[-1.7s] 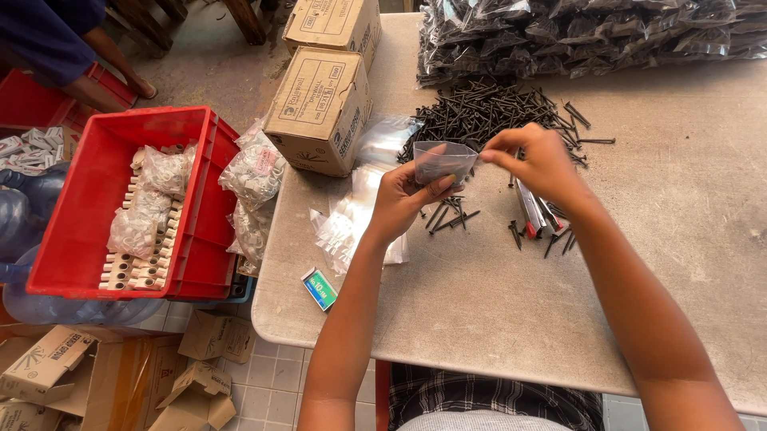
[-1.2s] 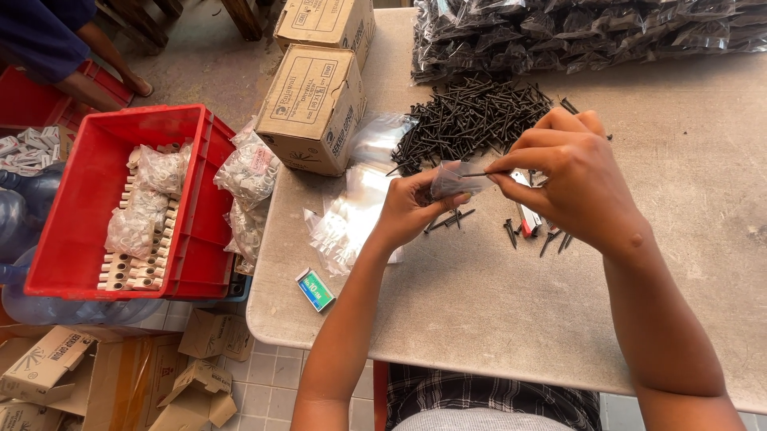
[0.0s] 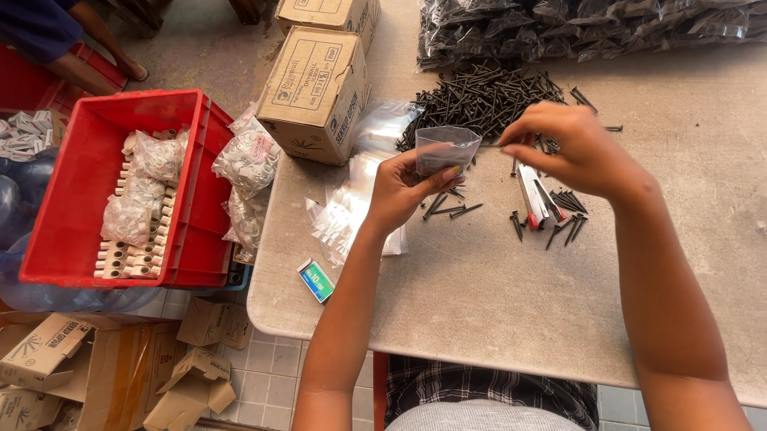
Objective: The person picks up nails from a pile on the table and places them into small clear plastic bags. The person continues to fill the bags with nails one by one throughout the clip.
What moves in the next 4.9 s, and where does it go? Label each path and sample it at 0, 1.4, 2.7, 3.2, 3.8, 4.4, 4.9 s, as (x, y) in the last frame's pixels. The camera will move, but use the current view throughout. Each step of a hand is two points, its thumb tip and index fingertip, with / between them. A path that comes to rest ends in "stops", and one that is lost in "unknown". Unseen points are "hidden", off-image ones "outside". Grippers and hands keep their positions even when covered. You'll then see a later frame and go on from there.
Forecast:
black nail: hidden hidden (480, 151) (485, 142) (491, 139) hidden hidden
left hand: (453, 179)/(452, 149) (455, 177)/(456, 149) (450, 183)/(456, 152) (446, 174)/(445, 145) (461, 197)/(466, 166) (437, 172)/(437, 142) (465, 194)/(467, 166)
right hand: (505, 155)/(501, 146) (486, 174)/(484, 172) (485, 155)/(488, 155) (498, 152)/(498, 148) (495, 137)/(495, 140) (489, 167)/(485, 165) (485, 153)/(493, 142)

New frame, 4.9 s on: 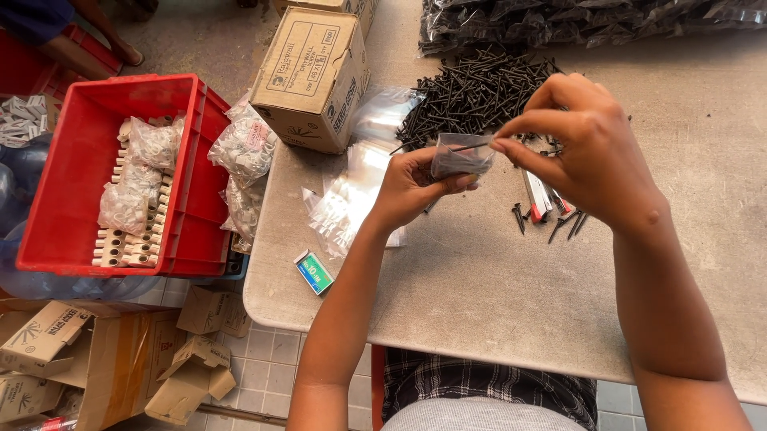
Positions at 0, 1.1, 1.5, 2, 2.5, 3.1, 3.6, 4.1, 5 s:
black nail: hidden hidden hidden hidden (453, 189) (498, 150) hidden hidden hidden
pair of black nails: (437, 203) (437, 203) (437, 203) (437, 203) (437, 203) (437, 203) (437, 203) (448, 212) (502, 175)
left hand: (470, 188)/(473, 159) (477, 185)/(477, 156) (485, 188)/(485, 163) (438, 147)/(463, 130) (407, 122)/(434, 117) (486, 195)/(488, 154) (459, 177)/(457, 148) (440, 151)/(435, 130) (480, 206)/(488, 168)
right hand: (493, 145)/(502, 134) (479, 163)/(482, 153) (478, 167)/(483, 162) (494, 111)/(505, 100) (455, 188)/(459, 183) (510, 161)/(521, 149) (519, 103)/(520, 96) (458, 215)/(468, 208) (515, 182)/(529, 179)

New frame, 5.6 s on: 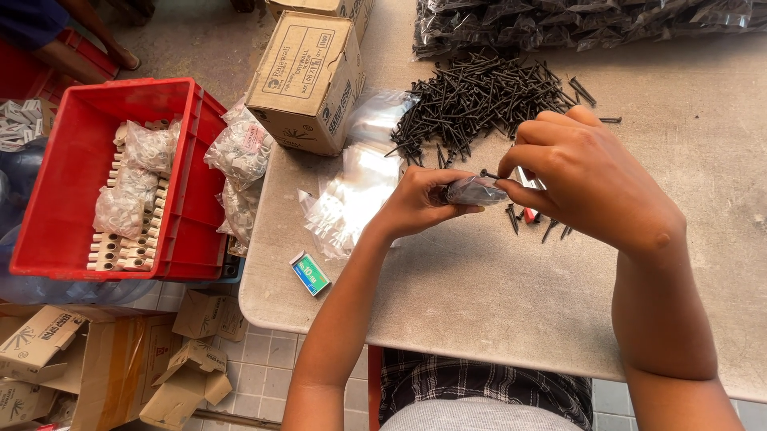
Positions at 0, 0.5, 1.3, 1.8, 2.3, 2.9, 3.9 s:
black nail: hidden hidden (442, 189) (435, 176) (454, 133) hidden hidden
left hand: (475, 213)/(482, 179) (472, 203)/(476, 172) (430, 160)/(420, 133) (435, 161)/(425, 133) (458, 187)/(456, 155) (465, 197)/(466, 170) (441, 154)/(433, 134)
right hand: (500, 189)/(514, 178) (481, 194)/(484, 180) (448, 191)/(454, 188) (430, 174)/(445, 175) (462, 144)/(466, 129) (472, 179)/(464, 163) (467, 160)/(472, 160)

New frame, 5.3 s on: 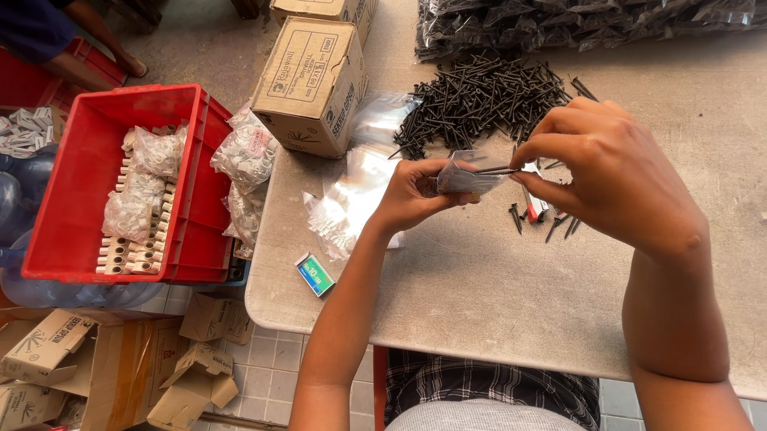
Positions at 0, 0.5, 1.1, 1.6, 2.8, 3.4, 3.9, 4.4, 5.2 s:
pair of black nails: (496, 171) (479, 164) hidden hidden hidden hidden hidden hidden hidden
black nail: hidden hidden hidden hidden hidden hidden (462, 182) (482, 125) (484, 194)
left hand: (472, 205)/(475, 170) (466, 201)/(472, 168) (466, 200)/(470, 163) (459, 189)/(467, 155) (470, 206)/(475, 170) (426, 156)/(430, 133) (419, 152)/(428, 139) (466, 185)/(448, 151) (482, 206)/(482, 180)
right hand: (513, 180)/(519, 167) (481, 160)/(480, 144) (468, 156)/(479, 145) (470, 147)/(484, 141) (473, 178)/(491, 175) (473, 162)/(475, 151) (453, 179)/(469, 174) (487, 135)/(488, 135) (493, 196)/(498, 182)

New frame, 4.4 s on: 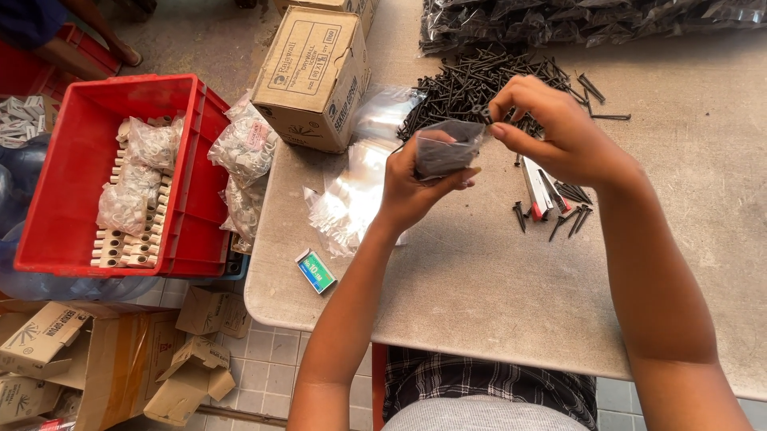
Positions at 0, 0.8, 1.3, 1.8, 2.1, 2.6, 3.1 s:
black nail: (488, 119) (489, 189) hidden hidden hidden hidden hidden
left hand: (471, 180)/(453, 145) (486, 201)/(486, 175) (479, 202)/(472, 170) (444, 156)/(427, 136) (463, 164)/(447, 143) (479, 190)/(471, 165) (463, 181)/(455, 153)
right hand: (493, 129)/(494, 129) (498, 190)/(503, 177) (473, 183)/(487, 174) (469, 148)/(478, 143) (482, 150)/(480, 143) (481, 157)/(484, 142) (498, 92)/(491, 91)

